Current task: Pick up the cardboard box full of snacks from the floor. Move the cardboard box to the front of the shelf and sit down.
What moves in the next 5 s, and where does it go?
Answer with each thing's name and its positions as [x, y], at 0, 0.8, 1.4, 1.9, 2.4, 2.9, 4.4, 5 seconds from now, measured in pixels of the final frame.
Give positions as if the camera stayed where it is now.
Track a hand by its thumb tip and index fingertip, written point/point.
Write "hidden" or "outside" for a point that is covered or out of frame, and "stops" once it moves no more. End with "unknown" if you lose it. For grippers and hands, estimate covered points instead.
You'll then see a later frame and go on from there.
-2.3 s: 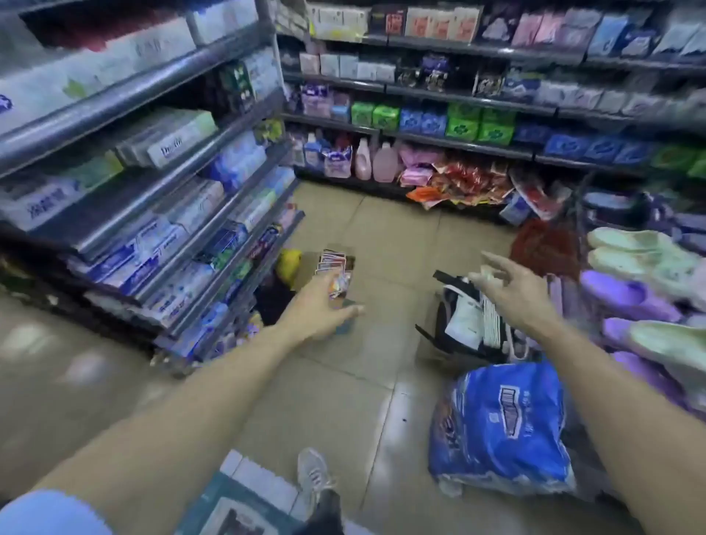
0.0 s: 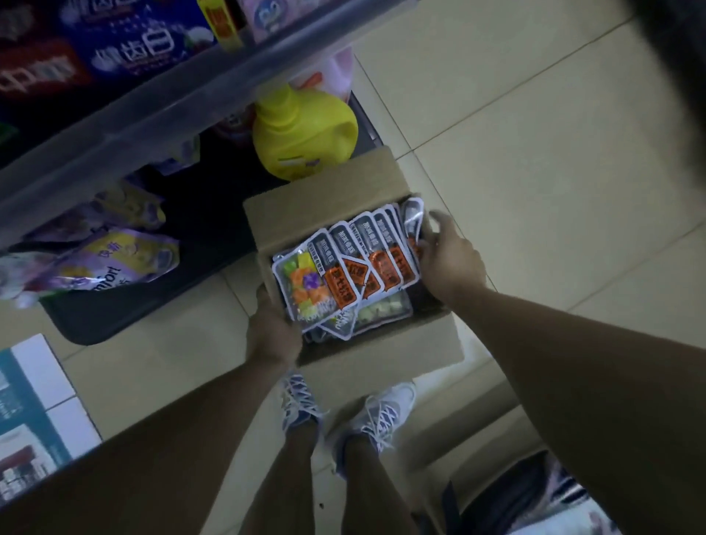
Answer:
open cardboard box of snacks: [351, 281] [586, 472] hidden hidden hidden hidden hidden hidden
left hand: [299, 313]/[278, 289] [371, 391]/[377, 421] unknown
right hand: [425, 241]/[429, 228] outside unknown

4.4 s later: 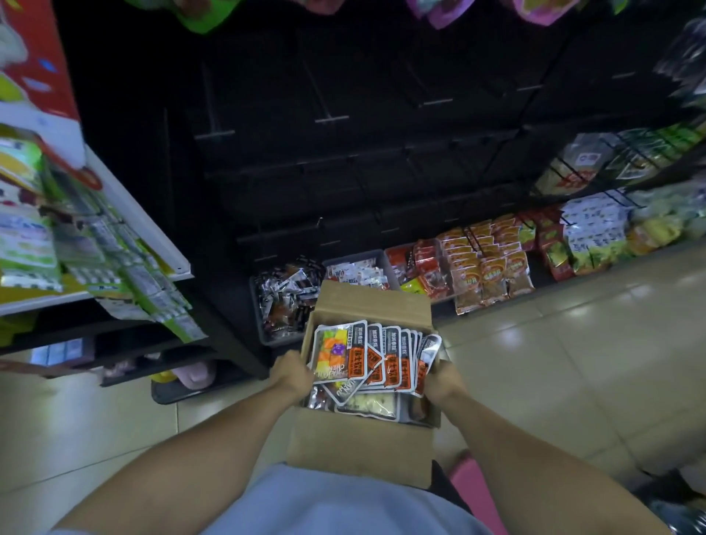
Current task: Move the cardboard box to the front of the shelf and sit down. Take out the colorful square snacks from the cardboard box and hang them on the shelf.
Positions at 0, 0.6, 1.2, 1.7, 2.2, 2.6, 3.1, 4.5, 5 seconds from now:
open cardboard box of snacks: [367, 381] [363, 380] [388, 353] [456, 336] [404, 356] [408, 366] [415, 370] stops
stack of colorful square snack packets: hidden hidden hidden hidden hidden hidden hidden [388, 349] [404, 352]
left hand: [301, 371]/[299, 370] [302, 378]/[300, 381] [328, 365]/[325, 368] [395, 359]/[398, 365] [364, 374]/[363, 376] [363, 373]/[359, 373] [370, 358]/[348, 346] [394, 352]/[380, 332] [401, 341]/[409, 346]
right hand: [416, 372]/[421, 383] [419, 364]/[423, 375] [428, 328]/[432, 336] [464, 316]/[472, 325] [417, 341]/[424, 347] [414, 346]/[416, 350] [419, 339]/[415, 331] [393, 336]/[381, 335] [414, 334]/[409, 336]

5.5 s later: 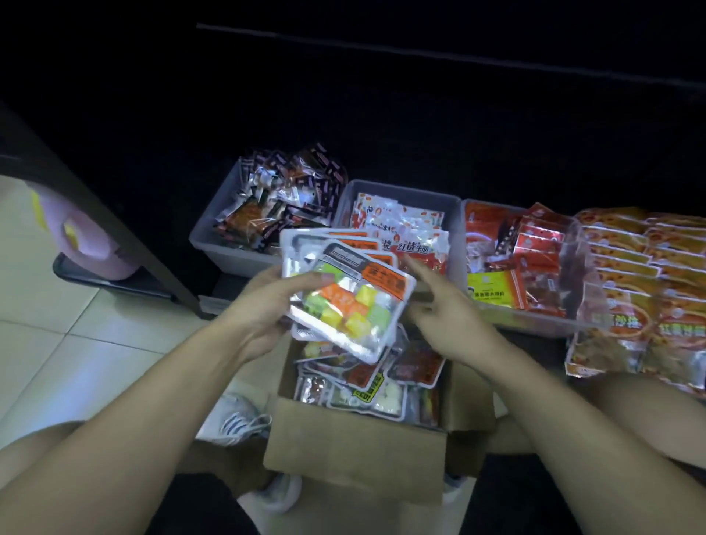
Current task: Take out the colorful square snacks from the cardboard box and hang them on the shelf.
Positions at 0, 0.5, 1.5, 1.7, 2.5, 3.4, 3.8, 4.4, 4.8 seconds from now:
stack of colorful square snack packets: [342, 289] [277, 294] [338, 264] [348, 255] [326, 221] outside outside outside outside
colorful square snack packet: hidden hidden [400, 290] [410, 274] [401, 241] hidden hidden hidden hidden
left hand: [334, 287]/[328, 279] [286, 297]/[251, 279] [350, 263]/[328, 254] [358, 221]/[312, 228] [372, 212]/[304, 196] outside unknown
right hand: [404, 304]/[397, 255] [330, 338]/[391, 308] [407, 253]/[420, 259] [420, 237]/[435, 245] [427, 207]/[426, 220] unknown

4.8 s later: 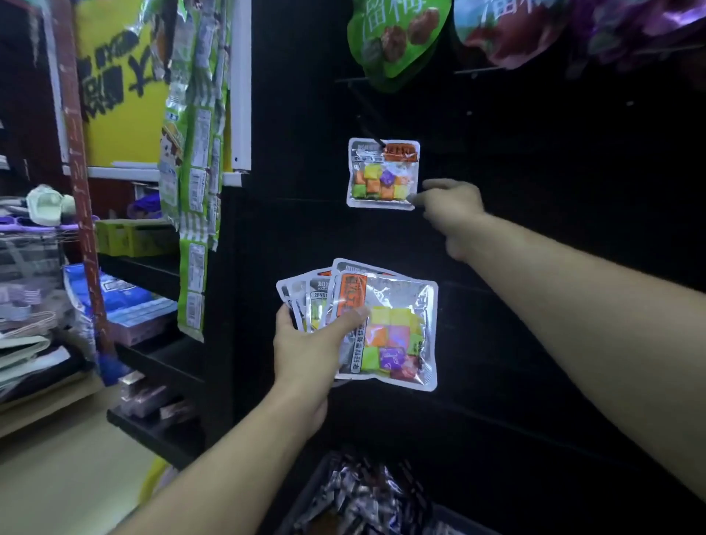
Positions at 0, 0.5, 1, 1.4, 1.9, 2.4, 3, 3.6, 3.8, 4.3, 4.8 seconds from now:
stack of colorful square snack packets: [353, 320] [375, 350] [373, 393] [355, 398] [328, 331] [328, 303] [331, 313] [319, 335] [344, 345] [344, 342] [325, 316]
colorful square snack packet: [383, 325] [445, 373] [500, 419] [479, 347] [418, 210] [357, 151] [379, 171] [402, 155] [402, 155] [402, 155] hidden
colorful square snack packet: hidden hidden hidden [398, 404] [365, 325] [355, 290] [352, 302] [364, 317] [408, 315] [440, 213] [361, 150]
colorful square snack packet: hidden hidden hidden hidden hidden hidden hidden hidden hidden [361, 335] [339, 310]
left hand: [373, 310]/[332, 292] [407, 341]/[357, 323] [415, 380]/[373, 358] [374, 376]/[335, 367] [351, 298]/[302, 302] [344, 278]/[308, 279] [344, 293]/[313, 289] [353, 299]/[313, 303] [379, 296]/[335, 303] [358, 311]/[322, 311] [335, 285]/[308, 284]
right hand: [407, 196]/[419, 182] [424, 361]/[455, 281] [468, 382]/[465, 352] [470, 326]/[467, 315] [416, 217]/[417, 208] [370, 155]/[370, 151] [393, 179]/[394, 179] [363, 316]/[396, 287] [402, 323]/[422, 315] [431, 228]/[431, 216] [371, 149]/[369, 150]

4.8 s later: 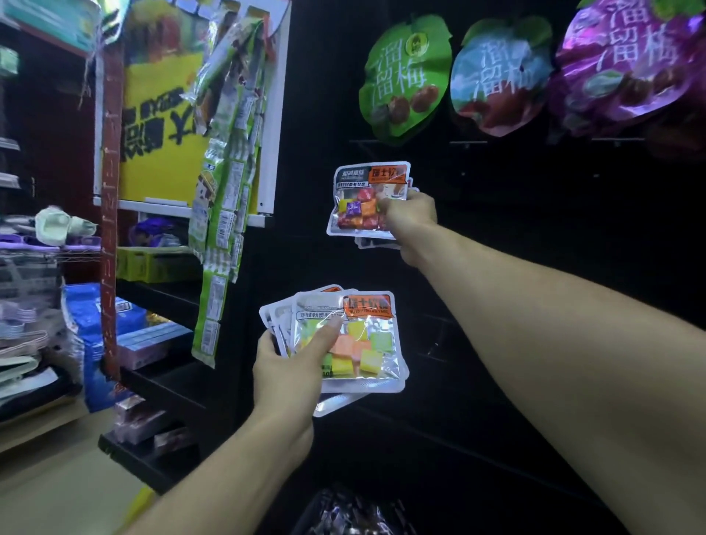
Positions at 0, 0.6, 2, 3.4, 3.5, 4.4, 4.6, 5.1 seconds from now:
stack of colorful square snack packets: [333, 346] [340, 346] [336, 348] [376, 411] [364, 407] [343, 351] [341, 352] [337, 352]
colorful square snack packet: [370, 201] [362, 200] [380, 215] [391, 215] [391, 215] hidden hidden hidden
colorful square snack packet: [346, 341] [350, 342] [346, 347] [442, 327] [433, 307] [355, 199] [361, 204] [376, 214]
colorful square snack packet: hidden hidden hidden [390, 424] [375, 417] [345, 352] [343, 352] [337, 354]
left hand: [344, 318]/[318, 316] [351, 323]/[327, 319] [348, 328]/[322, 320] [383, 389]/[349, 373] [373, 385]/[340, 374] [327, 325]/[323, 333] unknown
right hand: [377, 198]/[375, 198] [383, 203]/[375, 195] [391, 216]/[403, 227] [445, 321]/[450, 309] [441, 290]/[441, 288] [385, 189]/[382, 188] unknown

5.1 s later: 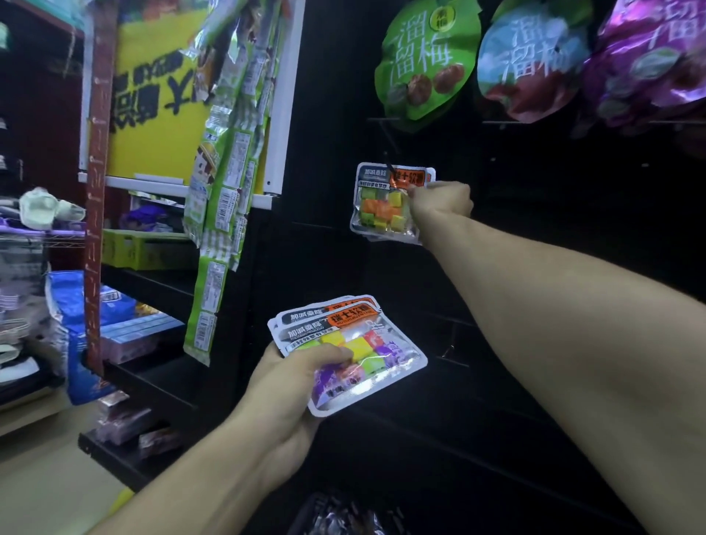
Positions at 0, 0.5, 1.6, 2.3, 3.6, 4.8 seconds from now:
stack of colorful square snack packets: [349, 353] [353, 340] [357, 353] [341, 354] [356, 356] [329, 344]
colorful square snack packet: [353, 355] [364, 347] [393, 208] [388, 199] [405, 193] hidden
colorful square snack packet: hidden hidden [365, 361] [349, 361] [418, 284] [390, 202]
left hand: [353, 366]/[346, 345] [374, 352]/[346, 322] [356, 351]/[352, 342] [340, 352]/[339, 342] [351, 346]/[352, 337] [319, 343]/[323, 331]
right hand: [414, 188]/[414, 187] [393, 249]/[404, 262] [420, 206]/[427, 200] [420, 198]/[420, 193] [439, 267]/[449, 270] [407, 186]/[415, 189]

